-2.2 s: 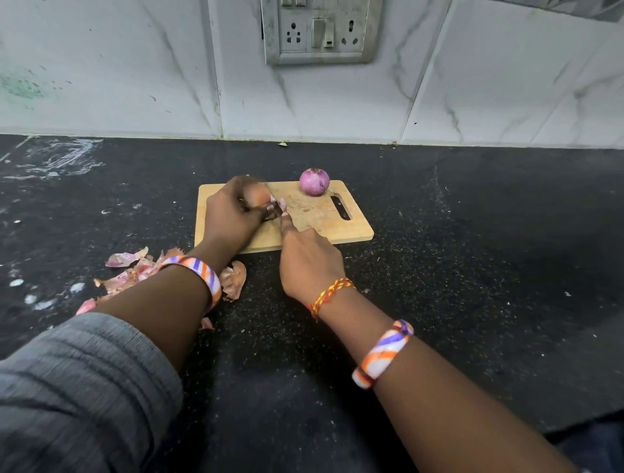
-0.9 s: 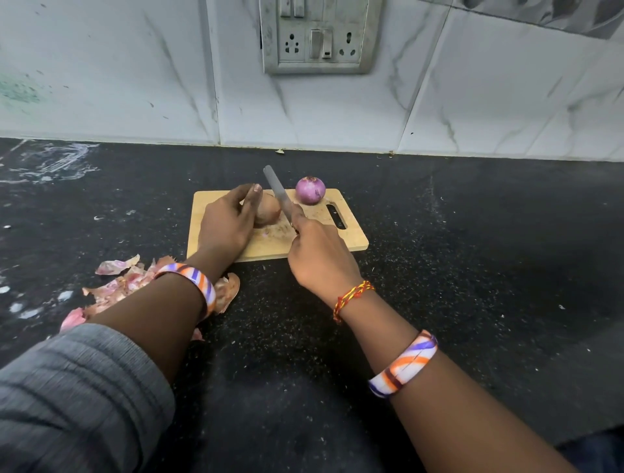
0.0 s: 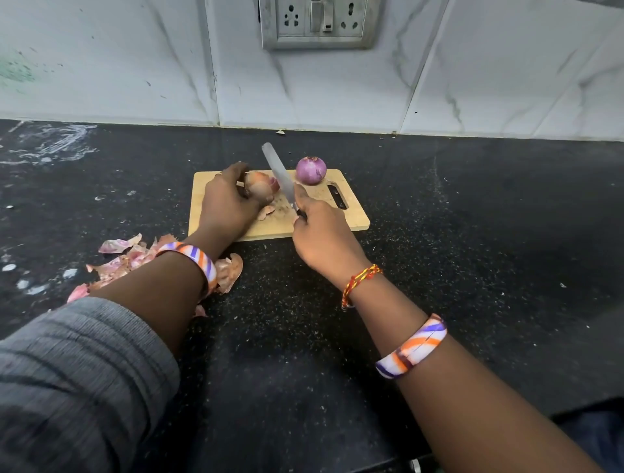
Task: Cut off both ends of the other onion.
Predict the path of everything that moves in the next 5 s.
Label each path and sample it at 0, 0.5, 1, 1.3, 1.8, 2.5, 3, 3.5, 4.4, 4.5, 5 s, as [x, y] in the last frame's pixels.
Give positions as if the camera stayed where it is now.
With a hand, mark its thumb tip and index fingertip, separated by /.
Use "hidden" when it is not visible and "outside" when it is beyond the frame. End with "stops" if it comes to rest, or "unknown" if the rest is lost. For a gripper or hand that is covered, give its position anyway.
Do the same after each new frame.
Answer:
small onion with orange-brown skin: [259, 186] [260, 183] [245, 177] [243, 173] [242, 178] [248, 185] [248, 184] stops
black-handled knife: [285, 181] [276, 186] [294, 179] [283, 191] [289, 185] [273, 182] [262, 180] [259, 177] [260, 166] stops
left hand: [268, 195]/[250, 165] [263, 189]/[251, 170] [246, 176]/[243, 155] [254, 168]/[235, 163] [253, 173]/[236, 162] [252, 200]/[241, 165] [251, 197]/[238, 165] [247, 194]/[245, 168] [252, 188]/[254, 167] [251, 192]/[251, 166] [252, 183]/[246, 164]
right hand: [299, 216]/[292, 176] [290, 228]/[288, 180] [306, 218]/[301, 174] [300, 232]/[292, 187] [306, 221]/[299, 182] [289, 214]/[278, 179] [280, 212]/[270, 172] [276, 224]/[268, 170] [277, 193]/[268, 156] [282, 212]/[270, 168] [271, 200]/[273, 167]

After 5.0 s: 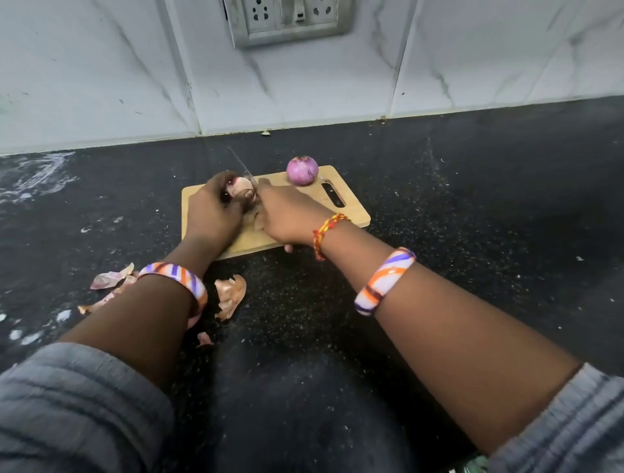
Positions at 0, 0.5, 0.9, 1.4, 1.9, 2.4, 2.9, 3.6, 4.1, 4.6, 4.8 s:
small onion with orange-brown skin: [240, 189] [241, 187] [238, 189] [238, 189] [228, 185] [205, 177] [227, 182] [199, 178] [141, 169] [138, 176] [141, 176]
black-handled knife: [252, 178] [252, 181] [252, 187] [266, 187] [271, 156] [254, 205] [340, 146] [322, 151] [292, 213] [283, 204] [244, 225]
pink onion tip piece: [281, 196] [281, 196] [281, 196] [281, 196] [281, 196] [281, 196] [281, 196] [281, 196] [270, 208] hidden hidden
left hand: [243, 193]/[234, 173] [241, 187]/[237, 175] [239, 190]/[236, 179] [236, 191]/[234, 173] [227, 191]/[219, 167] [198, 175]/[187, 158] [236, 166]/[215, 176] [169, 166]/[197, 177] [106, 157]/[129, 172] [100, 159]/[116, 175] [100, 157]/[118, 176]
right hand: [265, 209]/[262, 173] [274, 211]/[261, 169] [274, 209]/[263, 176] [278, 217]/[271, 183] [284, 200]/[277, 150] [274, 251]/[261, 203] [345, 191]/[345, 141] [338, 197]/[336, 150] [320, 242]/[303, 203] [312, 225]/[291, 189] [282, 245]/[252, 211]

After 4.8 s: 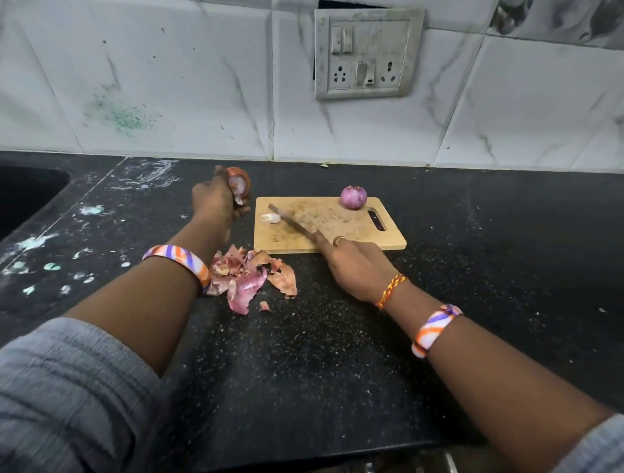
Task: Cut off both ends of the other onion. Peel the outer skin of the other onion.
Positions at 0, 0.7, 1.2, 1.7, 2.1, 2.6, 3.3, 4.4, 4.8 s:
small onion with orange-brown skin: [237, 182] [255, 172] [274, 181] [302, 189] [310, 198] [313, 201] [323, 206] [316, 208] [316, 206]
black-handled knife: [304, 230] [294, 240] [329, 240] [383, 216] [380, 208] [383, 221] stops
left hand: [218, 165]/[220, 180] [242, 155]/[248, 168] [267, 174]/[265, 166] [313, 194]/[298, 183] [307, 201]/[306, 187] [309, 207]/[305, 197] [311, 209]/[311, 206] [298, 206]/[298, 207] [293, 205]/[296, 206]
right hand: [331, 250]/[312, 220] [331, 261]/[310, 232] [359, 253]/[340, 226] [394, 244]/[391, 213] [375, 207]/[373, 179] [311, 217]/[313, 191] [307, 222]/[317, 196] [309, 227]/[312, 197] [309, 227]/[312, 194]

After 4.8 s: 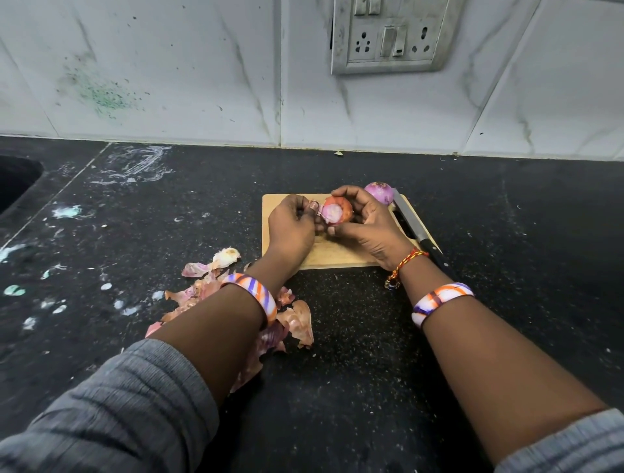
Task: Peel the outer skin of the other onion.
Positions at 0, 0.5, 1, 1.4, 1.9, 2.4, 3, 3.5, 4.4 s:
small onion with orange-brown skin: [336, 211] [355, 204] [339, 208] [343, 215] [340, 213] stops
left hand: [307, 207]/[312, 210] [306, 214]/[305, 206] [324, 209]/[328, 201] [322, 220]/[329, 221] [326, 213]/[325, 203] [324, 219]/[329, 222] [320, 213]/[325, 206] [322, 215]/[321, 210] [319, 217]/[325, 220]
right hand: [327, 235]/[332, 197] [343, 229]/[357, 191] [335, 221]/[334, 197] [324, 235]/[329, 198] [329, 232]/[329, 196] [330, 234]/[333, 200] stops

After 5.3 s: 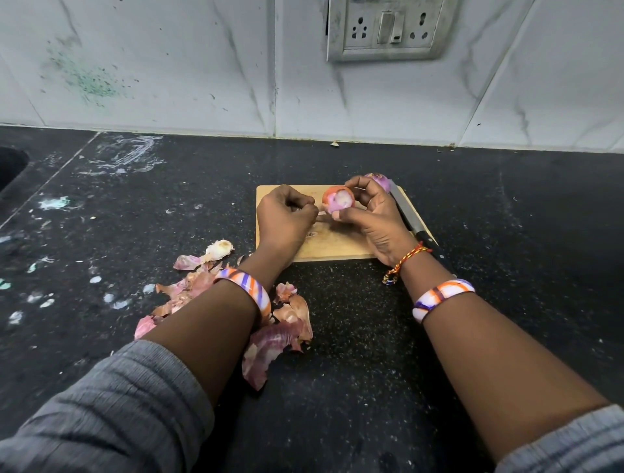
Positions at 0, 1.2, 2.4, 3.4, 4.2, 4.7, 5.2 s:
left hand: [309, 210]/[311, 203] [323, 205]/[320, 198] [319, 197]/[318, 196] [318, 209]/[319, 215] [322, 201]/[324, 195] [321, 215]/[326, 212] [323, 202]/[324, 203]
right hand: [330, 218]/[343, 188] [330, 215]/[333, 188] [330, 213]/[337, 184] [332, 217]/[340, 190] [340, 201]/[330, 189] [327, 219]/[325, 188] [329, 217]/[328, 183]

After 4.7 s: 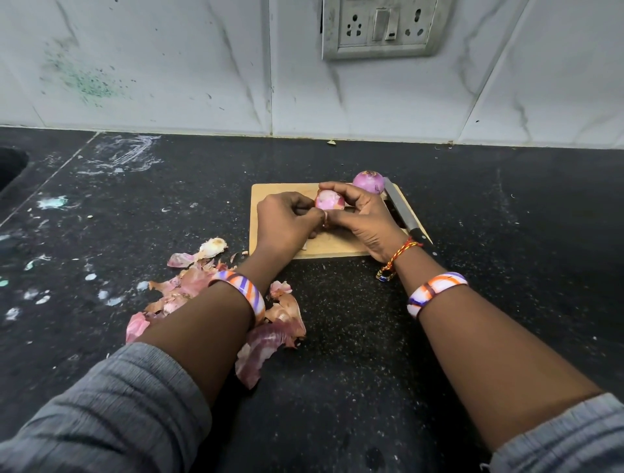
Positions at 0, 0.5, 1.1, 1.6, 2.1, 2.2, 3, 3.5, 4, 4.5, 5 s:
left hand: [314, 213]/[320, 210] [316, 200]/[318, 200] [305, 202]/[305, 209] [314, 195]/[312, 189] [313, 200]/[313, 192] [314, 201]/[314, 193] [313, 202]/[313, 193] [312, 211]/[313, 215] [318, 202]/[313, 191] [305, 203]/[306, 204] [294, 201]/[293, 206]
right hand: [320, 217]/[319, 186] [323, 214]/[322, 181] [321, 216]/[320, 189] [325, 208]/[323, 183] [320, 222]/[318, 186] [321, 223]/[317, 185] [319, 222]/[316, 190] [317, 229]/[316, 194] [321, 222]/[321, 189] [317, 226]/[315, 193] [326, 220]/[314, 193]

